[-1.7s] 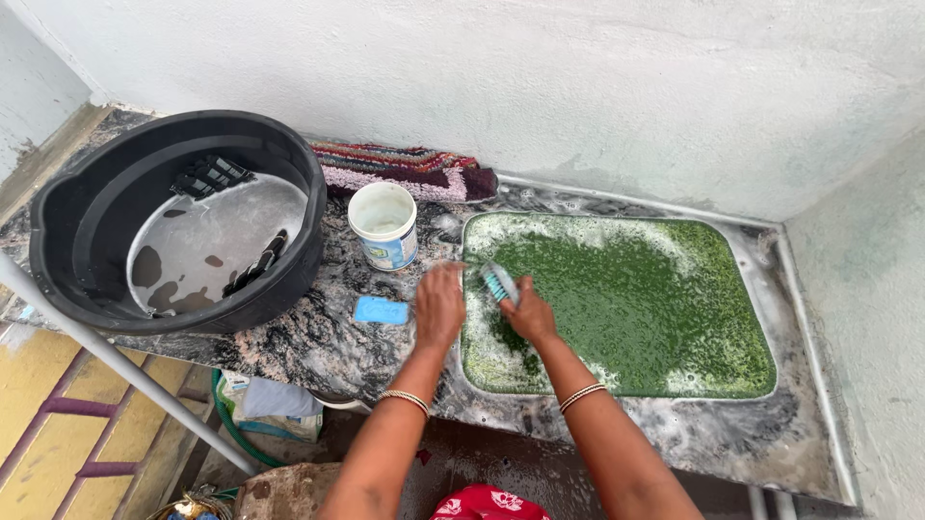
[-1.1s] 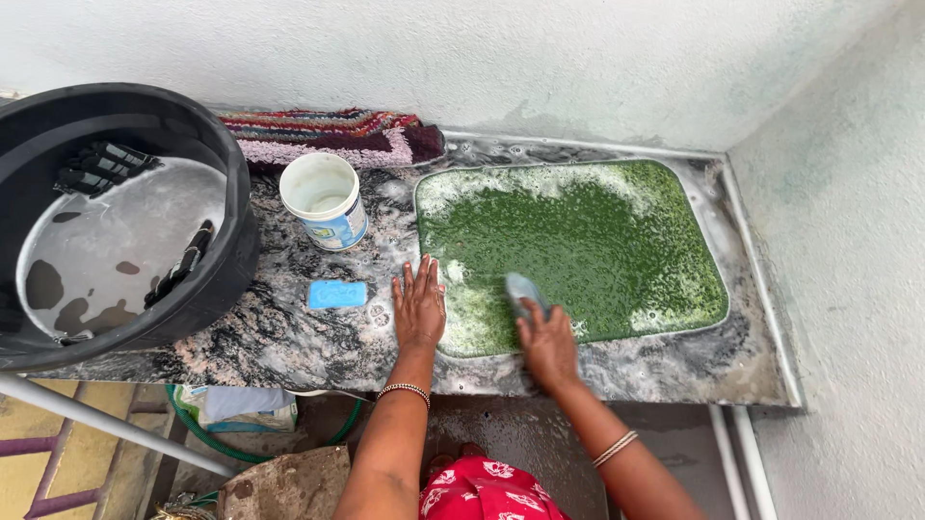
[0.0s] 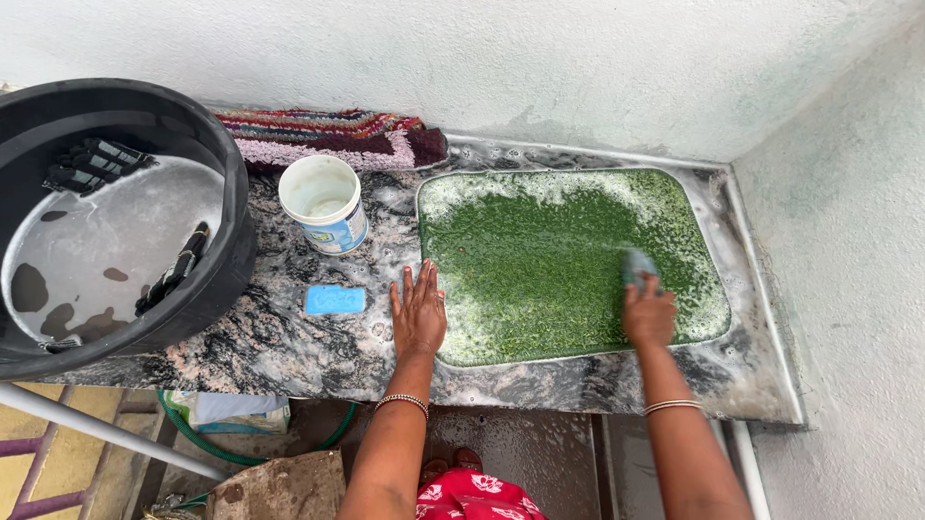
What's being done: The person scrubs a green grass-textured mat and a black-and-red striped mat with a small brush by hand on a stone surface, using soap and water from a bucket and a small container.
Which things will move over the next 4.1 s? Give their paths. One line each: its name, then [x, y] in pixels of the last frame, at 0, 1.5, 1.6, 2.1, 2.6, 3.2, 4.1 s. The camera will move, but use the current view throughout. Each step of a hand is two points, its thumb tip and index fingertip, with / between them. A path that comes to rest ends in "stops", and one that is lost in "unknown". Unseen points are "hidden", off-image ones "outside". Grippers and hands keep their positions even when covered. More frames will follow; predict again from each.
small grey-blue scrub brush: [642, 272] [518, 257] [592, 256] [612, 251] [546, 220] [478, 213] [450, 203]
left hand: [440, 293]/[433, 265] [428, 279]/[421, 252] [427, 279]/[421, 251] [428, 275]/[419, 244] stops
right hand: [630, 285]/[649, 275] [510, 273]/[520, 258] [582, 269]/[601, 258] [593, 260]/[613, 254] [538, 229]/[555, 216] [467, 232]/[478, 211] [441, 223]/[451, 203]

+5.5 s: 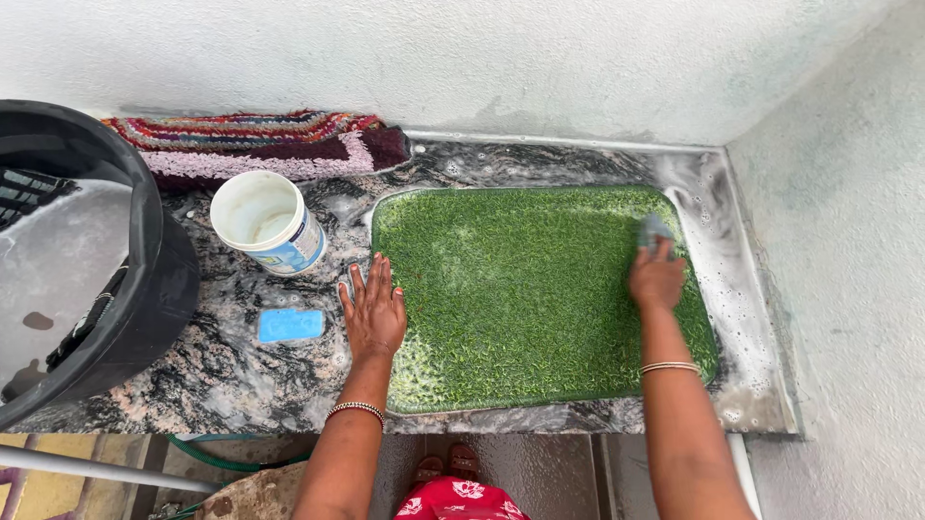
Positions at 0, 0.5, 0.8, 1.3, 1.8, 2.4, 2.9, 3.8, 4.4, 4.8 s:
small grey-blue scrub brush: [655, 238] [493, 294] [410, 365] [684, 365] [577, 362] [569, 319] [668, 313] [753, 366] stops
left hand: [398, 291]/[386, 259] [395, 282]/[388, 258] [386, 283]/[397, 268] [424, 308]/[404, 287] [439, 322]/[418, 286] [438, 317]/[416, 284] [434, 318]/[413, 283] [442, 365]/[416, 314] [423, 357]/[413, 358] [419, 350]/[403, 352]
right hand: [642, 247]/[666, 238] [479, 321]/[500, 295] [402, 392]/[412, 363] [656, 359]/[685, 355] [560, 379]/[575, 358] [546, 336]/[565, 317] [648, 322]/[669, 315] [472, 326]/[503, 293] [586, 406]/[596, 355] [589, 362]/[608, 364]

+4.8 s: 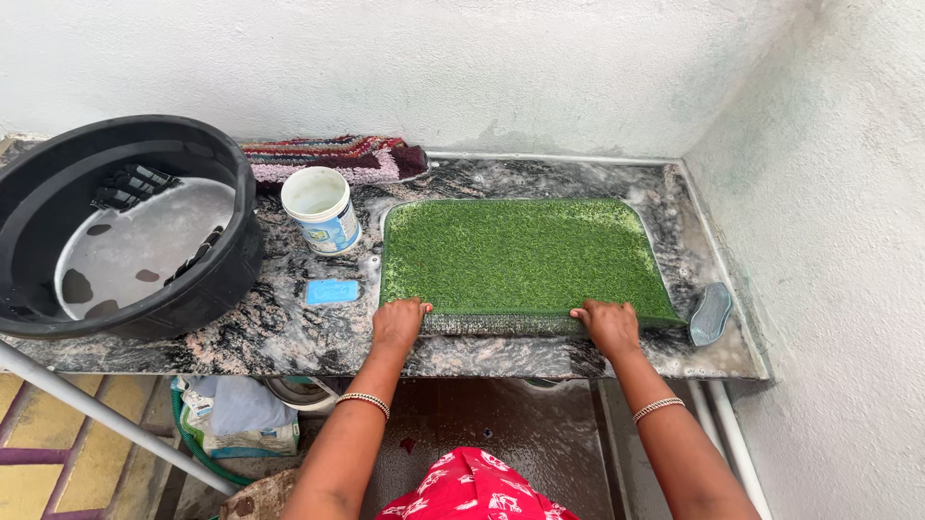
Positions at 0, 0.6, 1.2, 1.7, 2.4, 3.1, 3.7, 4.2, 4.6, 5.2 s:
left hand: [430, 307]/[417, 312] [470, 330]/[471, 314] [457, 307]/[462, 304] [473, 324]/[471, 299] [456, 296]/[463, 286] [464, 311]/[465, 284] [463, 310]/[467, 291] [473, 290]/[464, 273] [468, 268]/[465, 258] [465, 270]/[470, 257]
right hand: [573, 314]/[590, 317] [564, 320]/[572, 304] [564, 297]/[571, 300] [561, 292]/[548, 287] [532, 287]/[543, 284] [551, 268]/[561, 260] [586, 303]/[595, 296] [586, 304]/[595, 303] [567, 261]/[579, 263] [561, 286]/[578, 276]

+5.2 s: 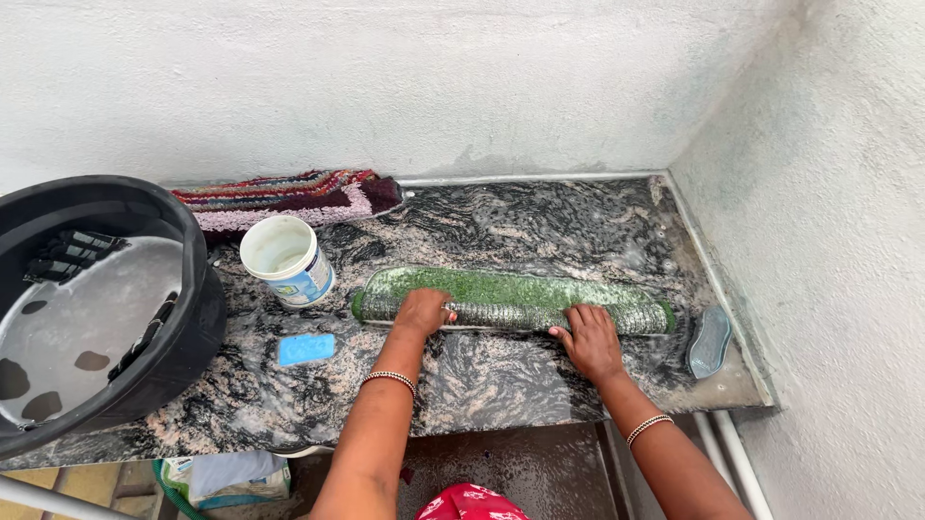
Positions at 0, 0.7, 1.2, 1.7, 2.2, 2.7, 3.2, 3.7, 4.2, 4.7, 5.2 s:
left hand: [448, 311]/[452, 297] [459, 319]/[453, 292] [454, 300]/[449, 295] [460, 306]/[450, 295] [502, 316]/[514, 281] [534, 345]/[515, 292] [536, 347]/[515, 294] [536, 345]/[514, 291] [536, 341]/[514, 289] [536, 340]/[509, 287] [502, 296]/[494, 276]
right hand: [550, 327]/[568, 312] [545, 296]/[553, 287] [539, 290]/[551, 291] [526, 309]/[551, 300] [532, 296]/[548, 297] [576, 294]/[589, 292] [606, 293]/[612, 299] [608, 284]/[609, 285] [551, 290]/[562, 290] [551, 278]/[558, 289] [513, 278]/[517, 278]

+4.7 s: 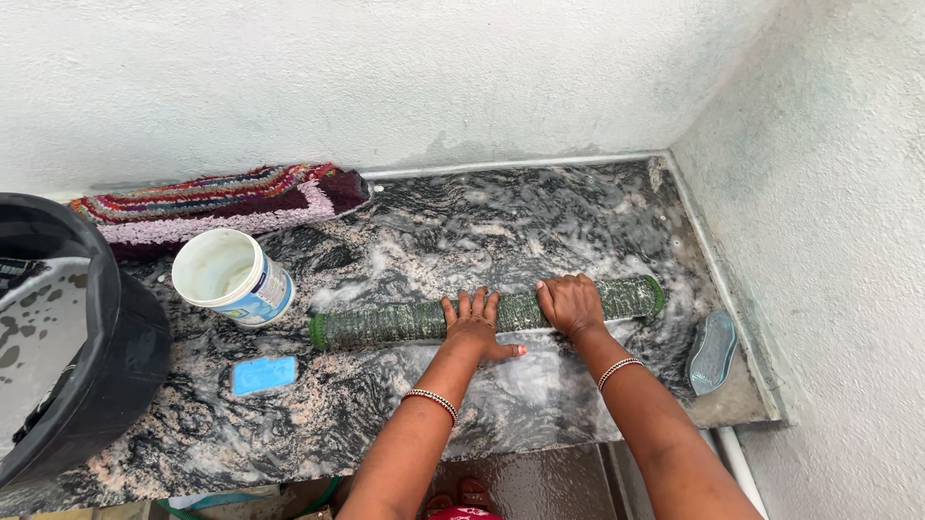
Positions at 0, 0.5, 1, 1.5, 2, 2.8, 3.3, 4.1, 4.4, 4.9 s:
green grass-textured mat: [487, 313] [490, 308] [489, 300] [492, 293] [496, 294] [496, 295] [496, 329] [477, 353] [477, 367] [468, 364]
left hand: [525, 354]/[495, 293] [485, 307]/[477, 282] [456, 279]/[442, 295] [450, 274]/[442, 287] [372, 287]/[358, 295] [370, 280]/[364, 286] [450, 336]/[448, 309] [601, 428]/[607, 376] [592, 437]/[602, 401] [587, 410]/[600, 399]
right hand: [541, 284]/[549, 294] [497, 289]/[502, 287] [496, 272]/[504, 288] [460, 282]/[464, 281] [455, 282]/[460, 279] [457, 278]/[463, 280] [478, 308]/[480, 283] [659, 396]/[664, 393] [701, 403]/[632, 401] [620, 419]/[590, 433]

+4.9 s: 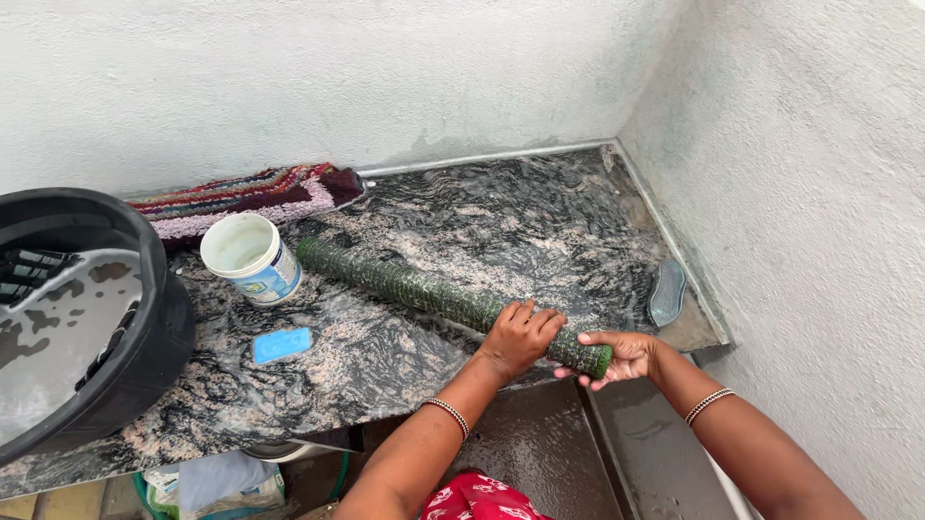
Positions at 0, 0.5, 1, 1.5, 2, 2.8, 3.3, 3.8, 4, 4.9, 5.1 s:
green grass-textured mat: [449, 303] [445, 301] [443, 297] [437, 296] [430, 296] [430, 321] [438, 312] [436, 308] [434, 306] [458, 328] [447, 332]
left hand: [550, 324]/[559, 312] [532, 344]/[543, 332] [530, 349]/[533, 342] [532, 345]/[532, 338] [499, 347]/[514, 309] [469, 369]/[503, 314] [485, 353]/[494, 336] [494, 350]/[499, 341] [494, 347]/[498, 340] [477, 362]/[487, 326] [469, 364]/[481, 323]
right hand: [580, 335]/[559, 357] [560, 370]/[569, 336] [557, 365]/[562, 331] [553, 361]/[559, 323] [554, 362]/[565, 323] [498, 356]/[487, 366] [514, 377]/[520, 344] [516, 371]/[523, 333] [515, 369]/[523, 330] [525, 313]/[513, 357] [493, 335]/[475, 367]

